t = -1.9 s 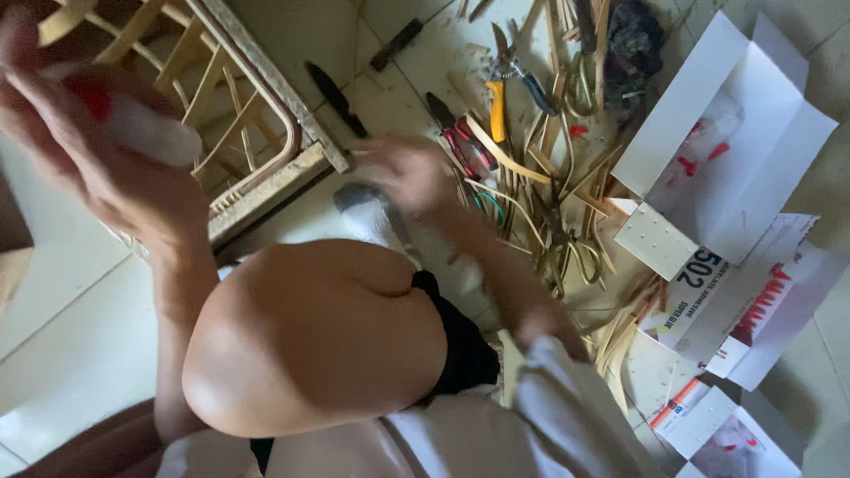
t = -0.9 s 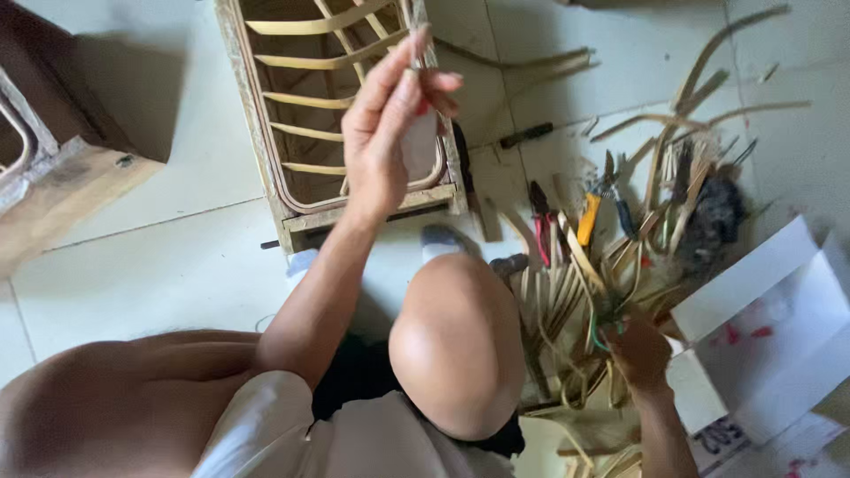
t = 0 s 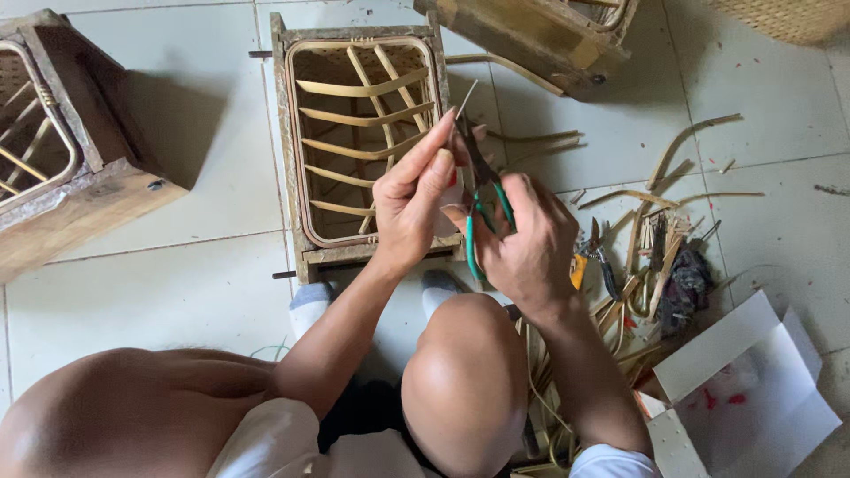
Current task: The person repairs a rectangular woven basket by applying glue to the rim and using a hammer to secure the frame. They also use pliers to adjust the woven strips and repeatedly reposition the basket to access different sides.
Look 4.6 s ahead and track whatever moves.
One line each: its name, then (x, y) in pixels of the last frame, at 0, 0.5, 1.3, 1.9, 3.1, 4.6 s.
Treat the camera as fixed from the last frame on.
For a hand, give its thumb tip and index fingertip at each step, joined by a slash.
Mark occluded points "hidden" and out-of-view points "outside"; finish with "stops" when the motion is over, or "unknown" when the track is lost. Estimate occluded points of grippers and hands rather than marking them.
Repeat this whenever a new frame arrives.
small glue bottle with red nozzle: (449, 206) (447, 203) (447, 200) (454, 198) (318, 25) (344, 84)
left hand: (449, 161)/(446, 118) (444, 156)/(446, 119) (440, 151)/(444, 106) (453, 143)/(475, 123) (231, 87)/(243, 93) (302, 173)/(294, 168)
right hand: (447, 209)/(497, 204) (458, 201)/(498, 204) (462, 207)/(480, 186) (527, 267)/(535, 269) (315, 49)/(314, 29) (354, 89)/(344, 73)

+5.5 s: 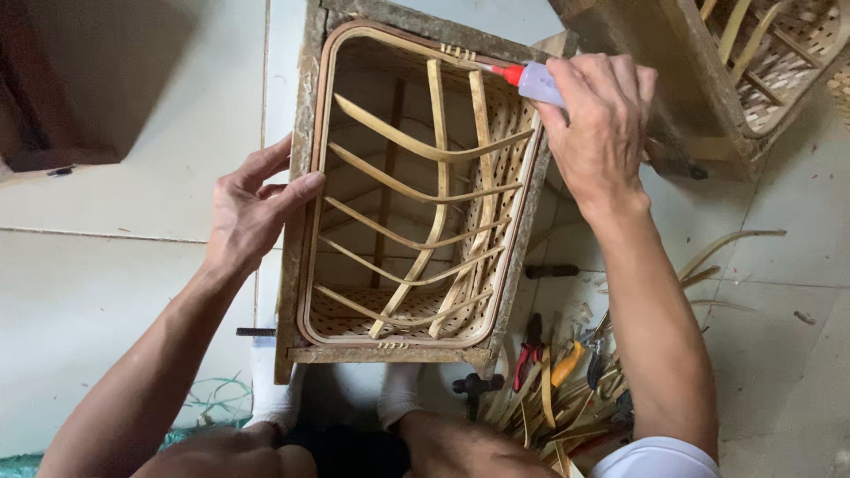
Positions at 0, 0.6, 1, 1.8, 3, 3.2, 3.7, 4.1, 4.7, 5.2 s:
small glue bottle with red nozzle: (537, 82) (562, 87) (574, 93) (523, 180) (501, 262) (496, 275) (486, 305) (477, 345) (492, 382) (491, 348)
left hand: (316, 182)/(299, 136) (305, 184)/(285, 140) (302, 187)/(286, 143) (285, 209)/(273, 153) (284, 210)/(275, 152) (281, 212)/(273, 155) (277, 207)/(268, 150) (273, 207)/(273, 155) (261, 288)/(252, 226) (272, 331)/(267, 277)
right hand: (541, 98)/(553, 71) (565, 106)/(580, 76) (581, 114)/(591, 86) (525, 180)/(519, 190) (501, 263)/(497, 268) (497, 277)/(493, 280) (485, 307)/(485, 305) (476, 346)/(472, 349) (477, 389)/(495, 368) (492, 358)/(501, 335)

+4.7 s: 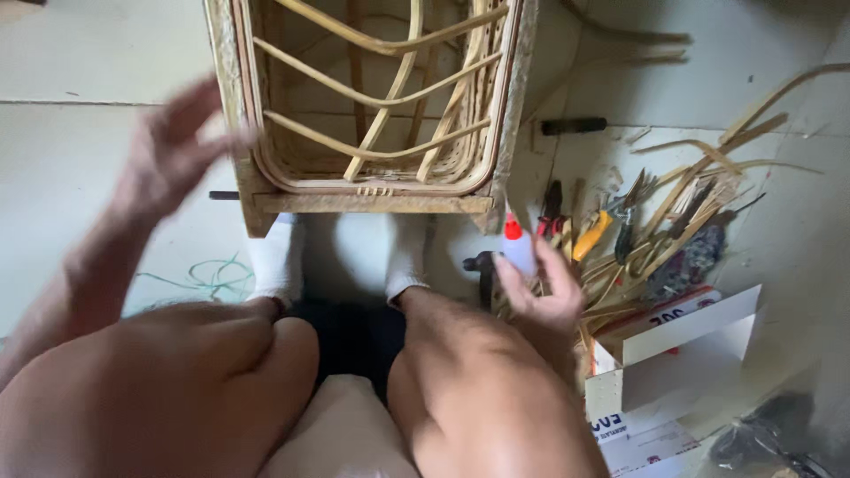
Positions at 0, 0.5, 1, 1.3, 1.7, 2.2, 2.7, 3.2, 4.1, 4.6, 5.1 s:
small glue bottle with red nozzle: (517, 251) (516, 211) (530, 196) (503, 208) (476, 201) (453, 198) (406, 197) (401, 200) (363, 123) (234, 99) (231, 49)
left hand: (247, 135)/(230, 67) (270, 192)/(259, 135) (266, 193)/(252, 137) (271, 196)/(260, 136) (280, 206)/(256, 131) (288, 208)/(260, 132) (287, 210)/(254, 131) (288, 211)/(254, 133) (285, 204)/(253, 131) (276, 193)/(257, 134) (274, 195)/(257, 136)
right hand: (500, 259)/(520, 237) (517, 225)/(527, 192) (538, 202)/(543, 176) (506, 222)/(514, 187) (485, 215)/(485, 183) (459, 210)/(458, 182) (416, 210)/(408, 177) (403, 216)/(399, 182) (378, 131)/(358, 97) (247, 83)/(215, 66) (242, 25)/(224, 11)

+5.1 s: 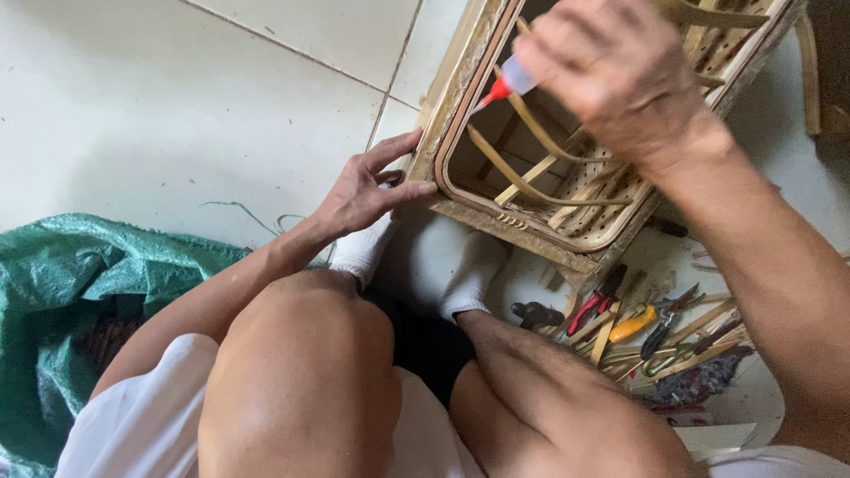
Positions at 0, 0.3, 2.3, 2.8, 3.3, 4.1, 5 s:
small glue bottle with red nozzle: (518, 74) (540, 50) hidden hidden outside outside outside
right hand: (541, 62)/(538, 47) (583, 39)/(574, 32) unknown

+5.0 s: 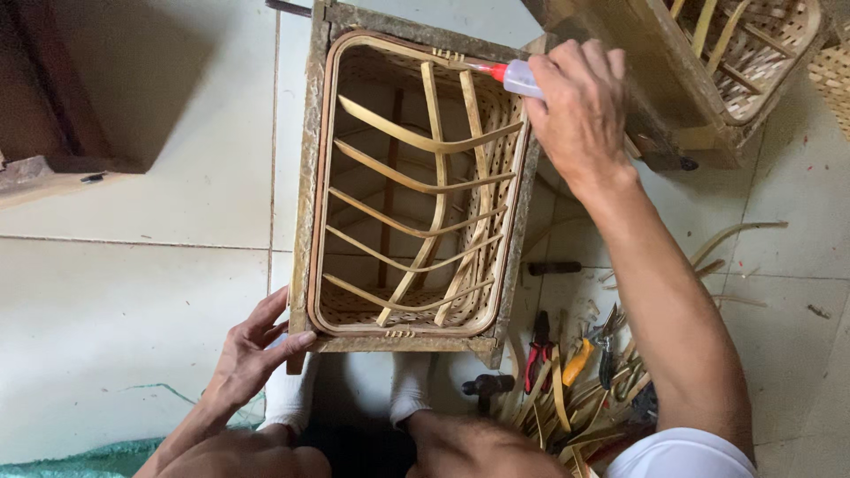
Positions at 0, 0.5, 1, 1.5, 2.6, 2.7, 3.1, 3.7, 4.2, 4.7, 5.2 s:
small glue bottle with red nozzle: (521, 78) (550, 85) (578, 119) (532, 181) (566, 144) (567, 143) (555, 196) (513, 219) (505, 268) (489, 314) (479, 346)
left hand: (307, 338)/(296, 285) (306, 342)/(295, 290) (297, 340)/(287, 289) (294, 333)/(283, 285) (293, 338)/(285, 287) (291, 338)/(281, 286) (287, 330)/(277, 280) (278, 333)/(272, 282) stops
right hand: (534, 90)/(540, 71) (564, 96)/(566, 76) (568, 138)/(585, 118) (536, 181)/(525, 185) (554, 153)/(571, 138) (555, 151)/(573, 136) (549, 201)/(545, 198) (519, 219)/(509, 226) (508, 271)/(502, 276) (490, 315)/(484, 319) (479, 347)/(475, 351)

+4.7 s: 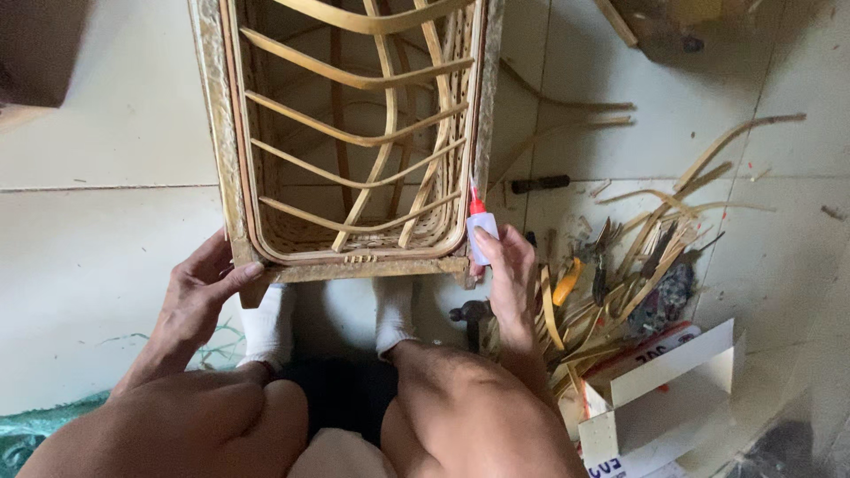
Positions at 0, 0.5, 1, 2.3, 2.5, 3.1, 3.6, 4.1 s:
small glue bottle with red nozzle: (482, 234) (474, 268) (493, 302) (479, 269) (470, 271) (442, 279) (404, 276) (375, 271)
left hand: (259, 269)/(249, 219) (256, 270)/(246, 223) (264, 259)/(259, 217) (275, 275)/(260, 218) (277, 278)/(256, 218) (274, 281)/(247, 212) (268, 284)/(247, 216) (262, 288)/(242, 217)
right hand: (482, 235)/(478, 240) (473, 269)/(471, 275) (483, 319)/(500, 292) (483, 283)/(488, 254) (478, 284)/(477, 255) (446, 288)/(446, 264) (415, 286)/(406, 265) (384, 279)/(373, 258)

